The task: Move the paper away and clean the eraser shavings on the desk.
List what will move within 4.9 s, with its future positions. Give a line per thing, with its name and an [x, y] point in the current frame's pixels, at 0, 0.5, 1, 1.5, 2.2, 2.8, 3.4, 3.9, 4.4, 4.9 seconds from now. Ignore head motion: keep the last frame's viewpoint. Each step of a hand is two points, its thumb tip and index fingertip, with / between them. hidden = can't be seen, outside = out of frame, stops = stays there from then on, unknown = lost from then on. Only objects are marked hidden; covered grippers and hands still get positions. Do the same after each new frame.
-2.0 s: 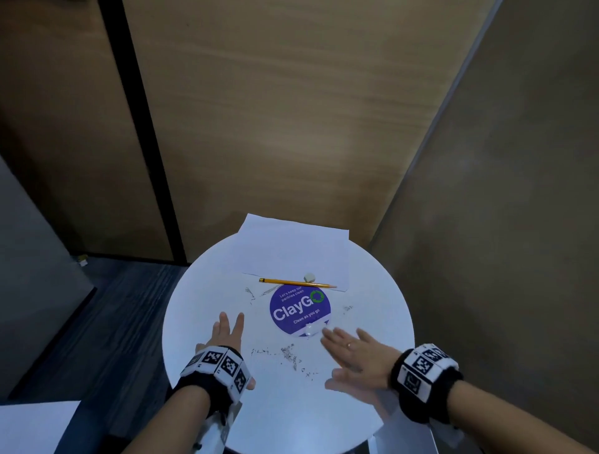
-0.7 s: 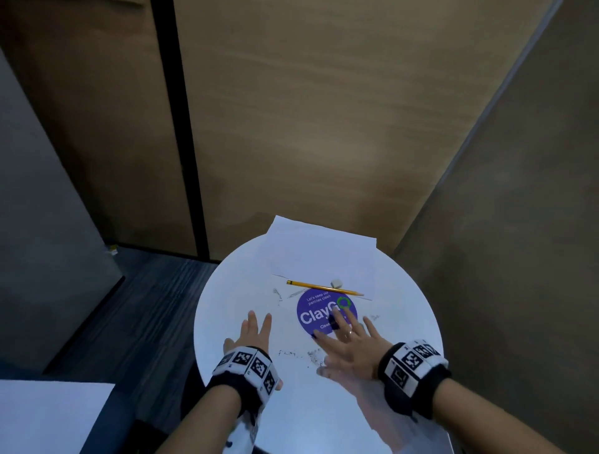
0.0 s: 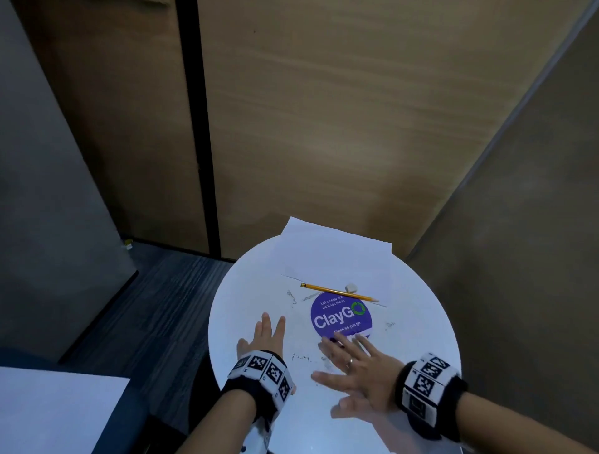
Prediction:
dark eraser shavings: [303, 359] [303, 359] [303, 359] [303, 359] [303, 359] [303, 359] [303, 359] [303, 359] [303, 359] [317, 366]
left hand: [285, 383]/[280, 315] [285, 383]/[280, 314] [287, 388]/[281, 315] [289, 386]/[280, 309] [290, 390]/[278, 307] [292, 383]/[271, 320] [316, 360]/[330, 336] [295, 343]/[311, 344] [285, 330]/[253, 315] [371, 367]/[332, 344]
right hand: [328, 386]/[316, 355] [327, 365]/[317, 322] [312, 375]/[309, 352] [305, 374]/[297, 343] [299, 314]/[292, 287] [334, 335]/[333, 344] [363, 353]/[365, 350] [380, 368]/[365, 358] [387, 360]/[393, 344] [392, 366]/[397, 347]

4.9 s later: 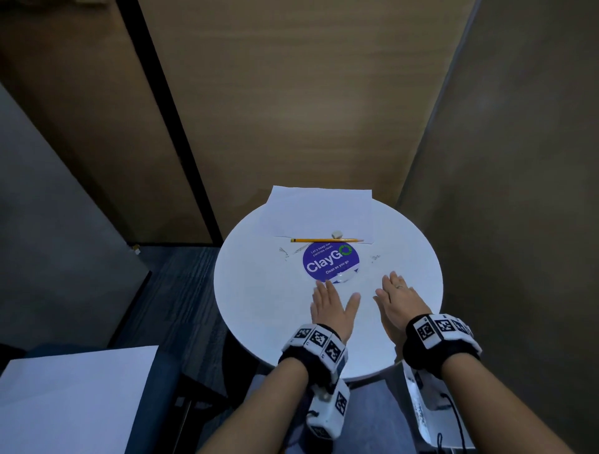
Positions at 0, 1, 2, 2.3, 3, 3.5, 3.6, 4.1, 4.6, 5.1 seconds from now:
dark eraser shavings: [332, 311] [338, 307] [349, 304] stops
left hand: [356, 290]/[323, 282] [337, 308]/[294, 301] [318, 313]/[273, 316] [333, 309]/[288, 309] [379, 298]/[335, 305] [381, 312]/[332, 309] [402, 311]/[352, 304] [418, 314]/[369, 303] [414, 312]/[370, 305] [407, 310]/[363, 301]
right hand: [379, 289]/[383, 275] [387, 288]/[385, 276] [386, 289]/[383, 276] [386, 290]/[384, 276] [385, 289]/[383, 277] [417, 306]/[417, 284] stops

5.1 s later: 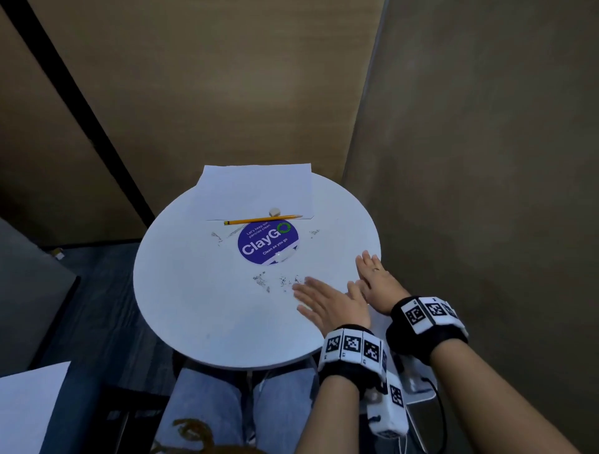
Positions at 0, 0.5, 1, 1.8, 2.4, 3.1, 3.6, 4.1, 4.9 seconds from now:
dark eraser shavings: [289, 283] [289, 283] [289, 283] [305, 279] [312, 280] [321, 282] stops
left hand: [346, 282]/[303, 278] [344, 261]/[305, 252] [256, 246]/[240, 234] [306, 280]/[269, 255] [336, 294]/[293, 271] [332, 282]/[288, 269] [360, 277]/[324, 256] [323, 267]/[289, 250] [330, 254]/[305, 232]
right hand: [358, 280]/[359, 257] [358, 280]/[358, 257] [359, 279]/[359, 256] [358, 280]/[359, 257] [357, 281]/[363, 253] [361, 287]/[372, 259] [367, 288]/[370, 268] stops

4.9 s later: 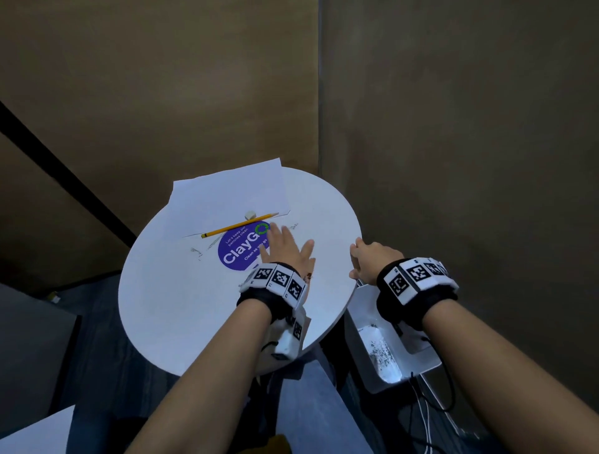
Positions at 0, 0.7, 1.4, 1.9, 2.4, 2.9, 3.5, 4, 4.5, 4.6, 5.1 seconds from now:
white plastic bin: [387, 341] [387, 341] [387, 341] [387, 341] [387, 341] [387, 341] [391, 331] [383, 329] [366, 327] [365, 327] [384, 329]
left hand: [310, 246]/[283, 229] [319, 235]/[310, 217] [323, 247]/[330, 231] [329, 253]/[333, 240] [322, 276]/[279, 260] [317, 268]/[277, 261] [287, 253]/[281, 243] [287, 264]/[270, 247] [284, 265]/[276, 252] [283, 265]/[275, 252] [370, 273]/[317, 271]
right hand: [352, 271]/[357, 254] [351, 269]/[358, 253] [349, 269]/[355, 243] [348, 270]/[354, 242] [370, 278]/[355, 252] [380, 276]/[371, 252] [384, 370]/[383, 359] [369, 372]/[368, 374] [342, 364]/[342, 369] [353, 345]/[351, 350] [407, 308]/[402, 307]

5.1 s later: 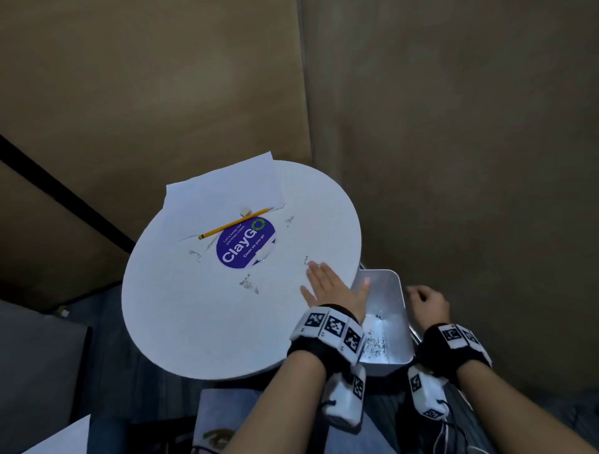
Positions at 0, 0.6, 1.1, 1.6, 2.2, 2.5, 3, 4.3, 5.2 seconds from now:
dark eraser shavings: [308, 262] [328, 263] [334, 263] [342, 264] [352, 265] hidden hidden hidden hidden
left hand: [370, 259]/[317, 262] [327, 266]/[292, 256] [325, 254]/[293, 248] [341, 252]/[315, 240] [368, 265]/[327, 257] [399, 282]/[371, 254] [368, 256]/[368, 248] [382, 271]/[343, 246] [363, 255]/[344, 235]
right hand: [411, 290]/[406, 290] [365, 237]/[336, 226] [377, 237]/[337, 229] [381, 237]/[338, 227] [380, 235]/[338, 227] [379, 238]/[337, 227] [373, 239]/[339, 226] [381, 238]/[340, 227] [376, 226]/[341, 213]

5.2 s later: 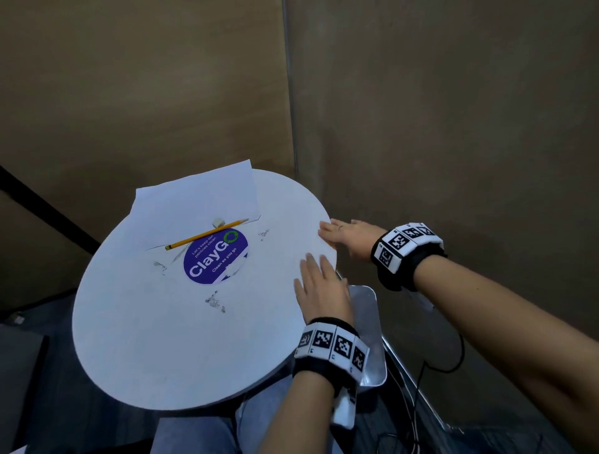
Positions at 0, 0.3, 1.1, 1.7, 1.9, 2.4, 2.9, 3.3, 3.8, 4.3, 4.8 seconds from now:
left hand: [337, 275]/[319, 253] [355, 280]/[343, 256] [359, 282]/[343, 253] [292, 247]/[260, 239] [351, 256]/[318, 234] [302, 256]/[291, 231] [373, 295]/[346, 263] [348, 278]/[351, 273] [298, 279]/[257, 273] [378, 300]/[370, 291] [372, 305]/[353, 276]

